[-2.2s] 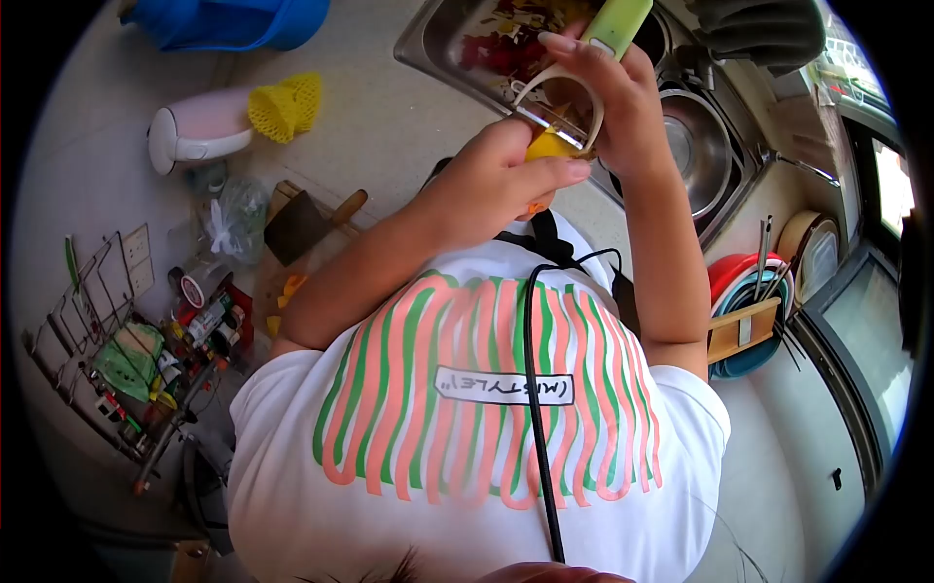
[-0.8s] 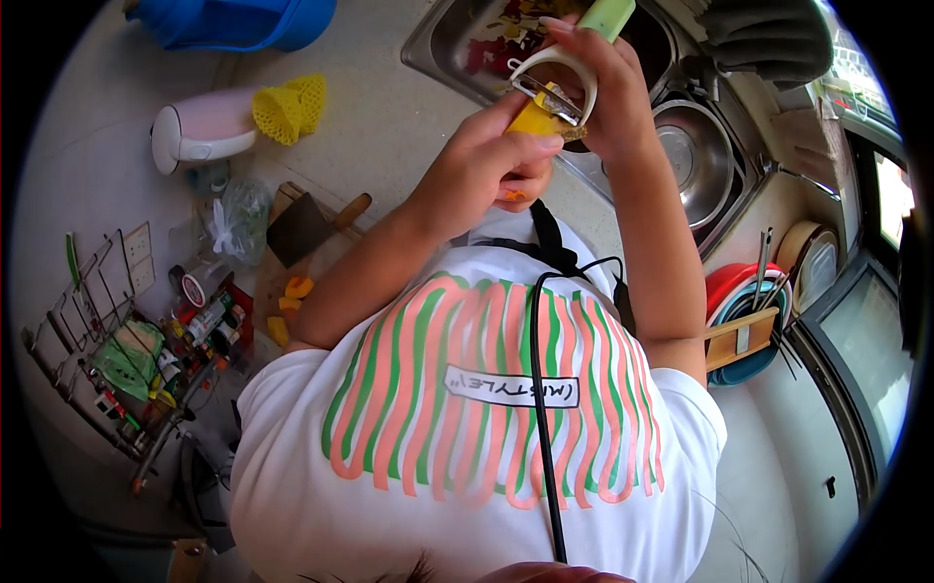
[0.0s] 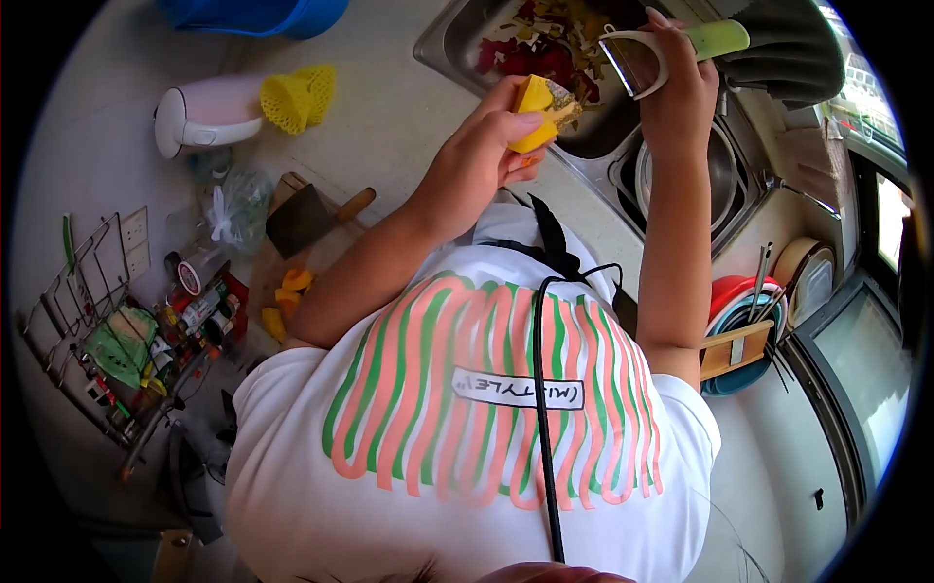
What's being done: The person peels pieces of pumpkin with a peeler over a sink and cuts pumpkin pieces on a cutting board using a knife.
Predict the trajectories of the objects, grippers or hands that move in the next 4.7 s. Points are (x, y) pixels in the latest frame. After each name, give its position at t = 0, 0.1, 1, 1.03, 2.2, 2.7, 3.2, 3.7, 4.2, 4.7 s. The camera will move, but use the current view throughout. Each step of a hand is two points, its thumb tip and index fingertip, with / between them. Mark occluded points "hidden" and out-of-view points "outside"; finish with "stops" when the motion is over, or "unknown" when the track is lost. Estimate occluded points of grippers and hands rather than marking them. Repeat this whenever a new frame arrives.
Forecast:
green-handled peeler: (676, 51) (677, 61) (687, 50) (684, 51) (647, 79) (649, 73) (632, 61) (681, 64) (637, 66) (652, 42)
small yellow pumpkin wedge: (540, 112) (541, 108) (571, 182) (566, 167) (575, 131) (579, 97) (577, 101) (578, 97) (596, 108) (514, 131)
left hand: (531, 123)/(552, 97) (539, 128)/(552, 95) (589, 223)/(593, 186) (588, 212)/(583, 178) (572, 140)/(593, 124) (586, 127)/(590, 106) (579, 117)/(576, 100) (585, 126)/(588, 97) (598, 136)/(608, 91) (512, 180)/(519, 125)
right hand: (663, 19)/(656, 30) (657, 28)/(654, 41) (662, 46)/(660, 49) (661, 45)/(659, 49) (634, 47)/(639, 62) (631, 46)/(633, 53) (625, 29)/(625, 44) (665, 38)/(657, 43) (621, 41)/(618, 44) (640, 25)/(632, 30)

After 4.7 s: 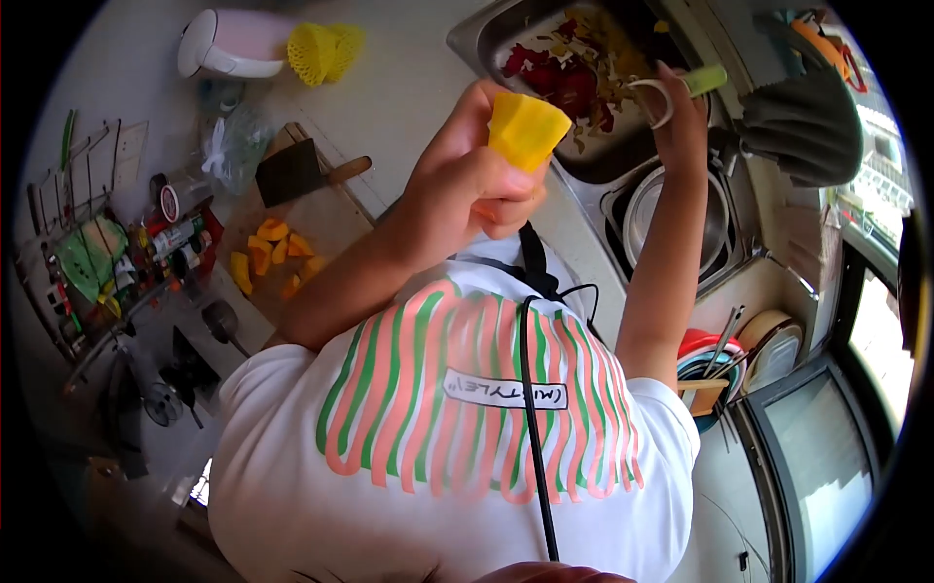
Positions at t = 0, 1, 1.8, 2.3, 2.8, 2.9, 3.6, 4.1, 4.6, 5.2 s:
green-handled peeler: (680, 89) (464, 150) (318, 227) stops
cleaver with wooden handle: (298, 173) (298, 173) (291, 172) (252, 187) (265, 308) (267, 311) (270, 310) (264, 287) (268, 308) (263, 305)
small yellow pumpkin wedge: (525, 131) (265, 286) (259, 291) stops
pumpkin chunk with mottled rind: (260, 254) (260, 254) (228, 290) (268, 323) (273, 325) (275, 324) (275, 321) (277, 320) (268, 324) (272, 311)
left hand: (513, 175)/(533, 125) (269, 288)/(249, 284) (226, 301)/(228, 285) (264, 333)/(268, 324) (279, 331)/(271, 333) (282, 329)/(274, 331) (285, 326)/(276, 331) (287, 326)/(278, 330) (275, 328)/(267, 329) (282, 317)/(276, 321)
right hand: (673, 69)/(664, 72) (436, 147)/(454, 162) (322, 203)/(311, 185) (264, 223)/(270, 206) (268, 331)/(273, 321) (271, 336)/(276, 326) (275, 334)/(282, 326) (274, 308)/(279, 303) (274, 331)/(283, 325) (274, 326)/(277, 322)

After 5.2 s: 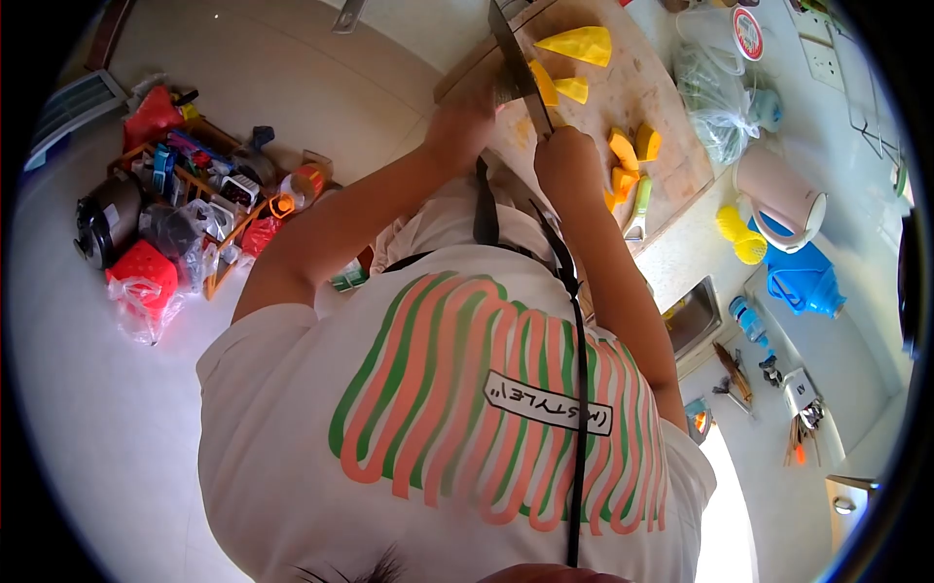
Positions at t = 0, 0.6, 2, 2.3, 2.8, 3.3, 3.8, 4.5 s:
cleaver with wooden handle: (522, 73) (524, 82) (529, 71) (533, 78) (521, 99) (498, 86) (579, 82) (678, 149)
pumpkin chunk with mottled rind: (504, 85) (513, 96) (505, 106) (504, 105) (502, 110) (510, 106) (509, 98) (543, 114)
left hand: (498, 110)/(484, 93) (499, 109)/(490, 95) (510, 125)/(497, 98) (496, 129)/(483, 107) (502, 126)/(492, 110) (499, 119)/(491, 108) (512, 112)/(500, 82) (558, 132)/(551, 110)
right hand: (544, 152)/(548, 154) (545, 158)/(548, 158) (537, 131)/(552, 145) (543, 140)/(560, 155) (542, 163)/(550, 175) (523, 154)/(537, 151) (588, 143)/(594, 148) (672, 194)/(697, 182)

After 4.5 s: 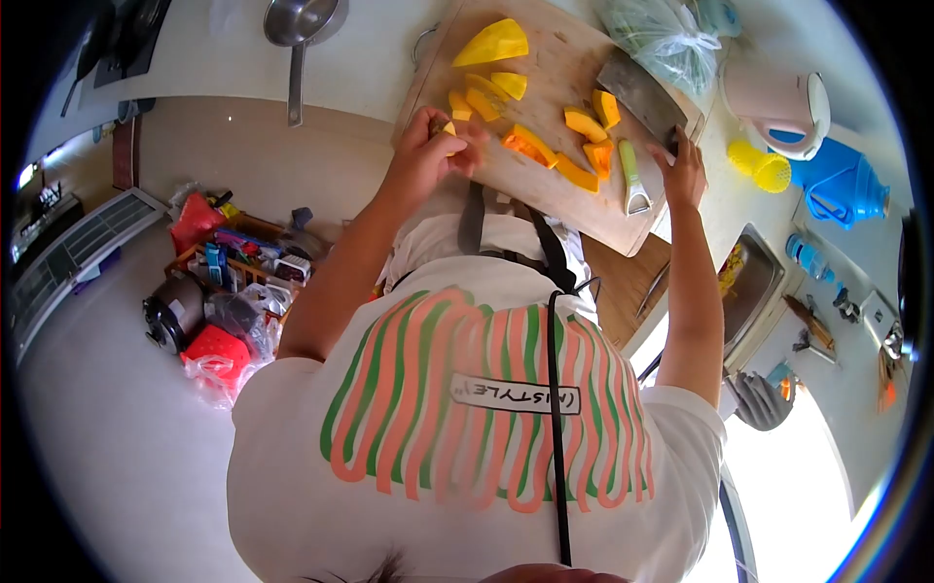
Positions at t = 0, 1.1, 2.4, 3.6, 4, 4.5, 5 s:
green-handled peeler: (632, 176) (776, 362) (768, 394) (772, 410) stops
pumpkin chunk with mottled rind: (447, 130) (763, 337) (769, 392) (779, 395) (774, 394) stops
left hand: (466, 138)/(455, 122) (758, 354)/(769, 339) (767, 401)/(768, 389) (777, 406)/(775, 393) (768, 412)/(770, 389) (758, 402)/(764, 389) (765, 399)/(763, 391)
right hand: (659, 148)/(678, 125) (793, 368)/(794, 355) (777, 400)/(780, 390) (783, 408)/(786, 401) stops

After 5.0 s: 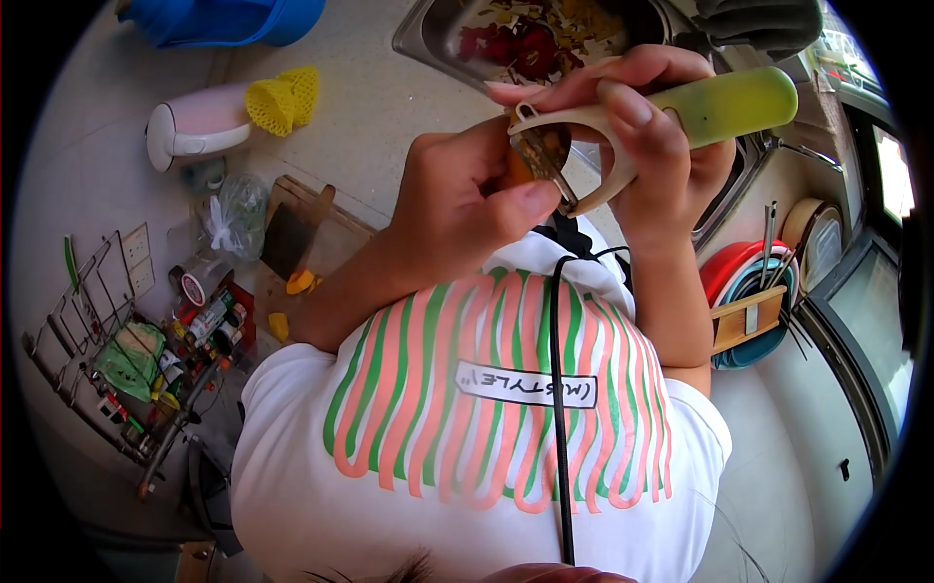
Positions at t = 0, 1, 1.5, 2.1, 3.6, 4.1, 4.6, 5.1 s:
green-handled peeler: (654, 124) (701, 73) (686, 73) (662, 98) (648, 59) (579, 31) (634, 29) (599, 43)
pumpkin chunk with mottled rind: (537, 154) (594, 86) (596, 102) (575, 145) (583, 135) (538, 86) (536, 87) (565, 112)
left hand: (541, 191)/(540, 166) (581, 93)/(585, 48) (594, 139)/(608, 64) (603, 178)/(613, 94) (587, 155)/(602, 138) (539, 102)/(541, 115) (536, 108)/(538, 114) (563, 138)/(556, 144)
right hand: (639, 100)/(618, 54) (703, 39)/(709, 6) (666, 35)/(683, 3) (638, 82)/(633, 27) (632, 39)/(627, 6) (567, 16)/outside (616, 17)/(616, 5) (568, 23)/(568, 2)

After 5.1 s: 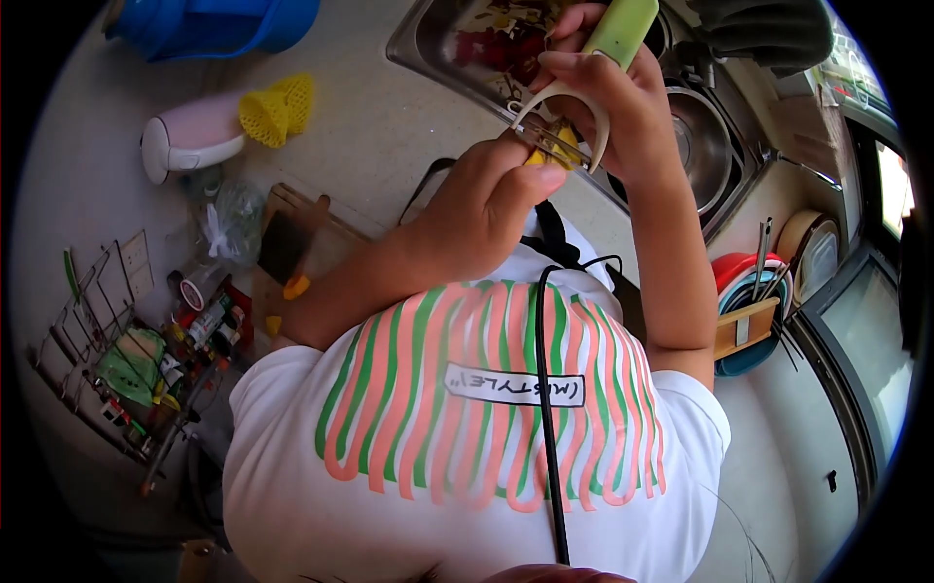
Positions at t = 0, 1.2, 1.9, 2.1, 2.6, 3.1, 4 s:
green-handled peeler: (593, 76) (601, 38) (653, 68) (614, 71) (587, 79) (648, 51) (659, 51)
pumpkin chunk with mottled rind: (553, 149) (529, 106) (526, 115) (535, 128) (545, 147) (525, 116) (525, 106)
left hand: (549, 179)/(544, 179) (541, 142)/(536, 107) (560, 145)/(555, 123) (579, 166)/(572, 151) (556, 201)/(528, 199) (549, 164)/(524, 162) (565, 139)/(550, 128)
right hand: (560, 56)/(561, 29) (592, 35)/(593, 23) (653, 40)/(634, 42) (587, 62)/(575, 47) (555, 73)/(543, 73) (637, 35)/(624, 28) (629, 34)/(623, 38)

